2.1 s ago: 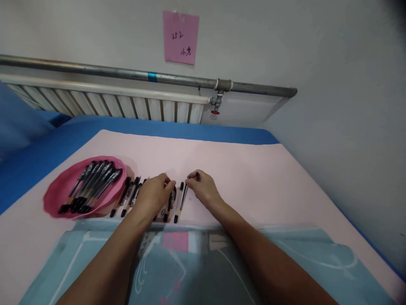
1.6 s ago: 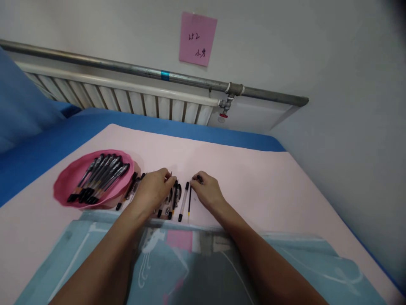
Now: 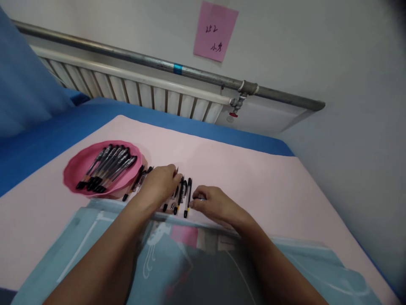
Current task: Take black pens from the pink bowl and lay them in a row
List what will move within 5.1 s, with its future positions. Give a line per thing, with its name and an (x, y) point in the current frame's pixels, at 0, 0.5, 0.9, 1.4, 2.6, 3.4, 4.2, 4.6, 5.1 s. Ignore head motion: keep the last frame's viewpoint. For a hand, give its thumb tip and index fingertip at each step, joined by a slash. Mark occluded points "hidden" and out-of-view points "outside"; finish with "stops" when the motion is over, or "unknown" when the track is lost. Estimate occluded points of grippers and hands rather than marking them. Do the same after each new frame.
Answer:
clear and black pen cap: (200, 197) (195, 186) stops
black pen with clear barrel: hidden hidden hidden hidden hidden (133, 152) (141, 155) (160, 158) (213, 191)
clear and black pen cap: hidden hidden hidden hidden hidden (137, 141) (146, 144) (165, 149) (220, 184)
right hand: (194, 202)/(192, 201) (199, 190)/(194, 183) (198, 190)/(192, 183) (202, 195)/(197, 196) (209, 186)/(207, 188) (206, 197)/(200, 195) (199, 202)/(197, 204) (201, 200)/(199, 201) (227, 176)/(217, 182)

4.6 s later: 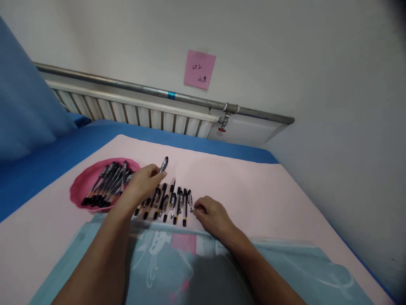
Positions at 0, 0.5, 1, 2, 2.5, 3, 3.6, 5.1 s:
black pen with clear barrel: (160, 172) (205, 199) (211, 203) (204, 195) (207, 197) stops
clear and black pen cap: (164, 164) (213, 192) (217, 194) (235, 183) (230, 187) (233, 188) (231, 190) (237, 189)
left hand: (166, 173)/(161, 179) (215, 199)/(212, 202) (216, 198)/(219, 193) (212, 193)/(214, 195) (214, 194)/(215, 201) stops
right hand: (199, 208)/(196, 210) (218, 184)/(211, 190) unknown

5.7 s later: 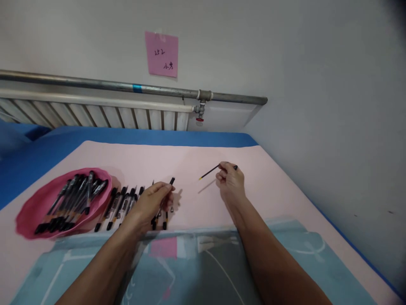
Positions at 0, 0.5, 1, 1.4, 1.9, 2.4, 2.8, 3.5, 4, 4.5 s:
black pen with clear barrel: (167, 190) (179, 208) (175, 206) stops
thin black ink refill: (210, 171) (189, 195) (184, 199) (180, 202) (177, 205) stops
clear and black pen cap: (235, 168) (205, 176) (198, 178) (189, 182) (185, 188) (185, 190) (184, 208) (181, 201) stops
black pen with clear barrel: hidden hidden hidden hidden hidden hidden hidden hidden (85, 184) (101, 171)
left hand: (176, 186)/(175, 192) (183, 192)/(179, 201) (175, 189)/(174, 191) (165, 188)/(165, 191) (162, 187)/(162, 191) (163, 187)/(162, 192) (162, 189)/(162, 193) (160, 189)/(159, 194) (89, 181)/(91, 182) (106, 171)/(108, 176)
right hand: (220, 163)/(225, 165) (196, 177)/(199, 177) (190, 180)/(191, 180) (185, 184)/(184, 184) (179, 191)/(178, 191) (179, 192)/(177, 193) (179, 212)/(181, 213) (184, 204)/(179, 198) (185, 198)/(180, 196) (185, 197)/(180, 198)

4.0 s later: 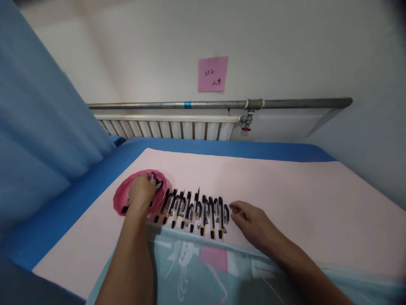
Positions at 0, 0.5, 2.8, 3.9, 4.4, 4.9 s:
black pen with clear barrel: (151, 182) (163, 173) (238, 204) (281, 224) stops
clear and black pen cap: hidden (166, 164) (299, 196) (309, 216) (311, 213) (307, 216)
left hand: (154, 180)/(154, 182) (168, 175)/(167, 178) (247, 204)/(248, 203) (286, 220)/(285, 229) (289, 219)/(287, 230) (288, 222)/(282, 234)
right hand: (235, 212)/(229, 209) (236, 212)/(230, 212) (300, 193)/(297, 195) (287, 208)/(290, 214) (291, 206)/(288, 210) (286, 208)/(288, 213)

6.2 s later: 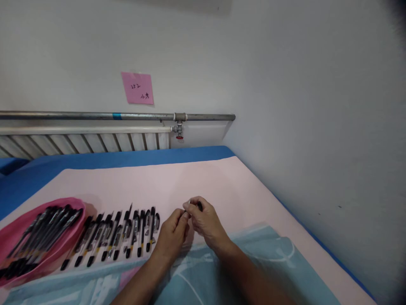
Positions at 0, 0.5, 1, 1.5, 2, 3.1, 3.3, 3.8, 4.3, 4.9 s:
black pen with clear barrel: (184, 215) (185, 215) (187, 218) (171, 226) (158, 220) (163, 223) (163, 224) (168, 223) (176, 219) (175, 218)
thin black ink refill: hidden (191, 204) (193, 206) (201, 198) (175, 213) (161, 221) stops
clear and black pen cap: (200, 206) (215, 198) (211, 199) (222, 187) (187, 193) (170, 210) (168, 214) (167, 220) (173, 216) (173, 212)
left hand: (189, 212)/(190, 221) (189, 213)/(191, 221) (191, 217)/(191, 227) (175, 208)/(177, 215) (161, 203)/(161, 212) (155, 208)/(157, 207) (155, 209)/(159, 208) (158, 210)/(161, 212) (157, 212)/(159, 213) (158, 215)/(160, 215)
right hand: (187, 203)/(190, 205) (200, 192)/(201, 195) (197, 195)/(200, 197) (208, 183)/(211, 185) (178, 196)/(180, 196) (165, 213)/(163, 213) (163, 217)/(160, 216) (165, 222)/(164, 219) (172, 218)/(172, 217) (172, 215)/(171, 216)

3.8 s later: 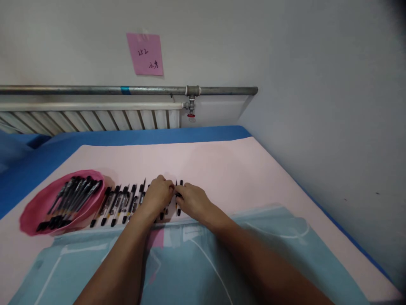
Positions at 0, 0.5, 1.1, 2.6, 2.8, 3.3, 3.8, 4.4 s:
black pen with clear barrel: (180, 197) (188, 195) (187, 194) (172, 196) stops
clear and black pen cap: (180, 195) (185, 192) (186, 188) (185, 190) (184, 190) (182, 200) (177, 192) (176, 191)
left hand: (170, 186)/(173, 188) (170, 187)/(172, 189) (170, 190)/(173, 191) (164, 191)/(167, 189) stops
right hand: (177, 197)/(176, 194) (185, 193)/(184, 193) (184, 191)/(183, 192) (182, 193)/(179, 193) (182, 193)/(179, 193) (182, 203)/(175, 202) (185, 195)/(178, 186) (183, 195)/(176, 191)

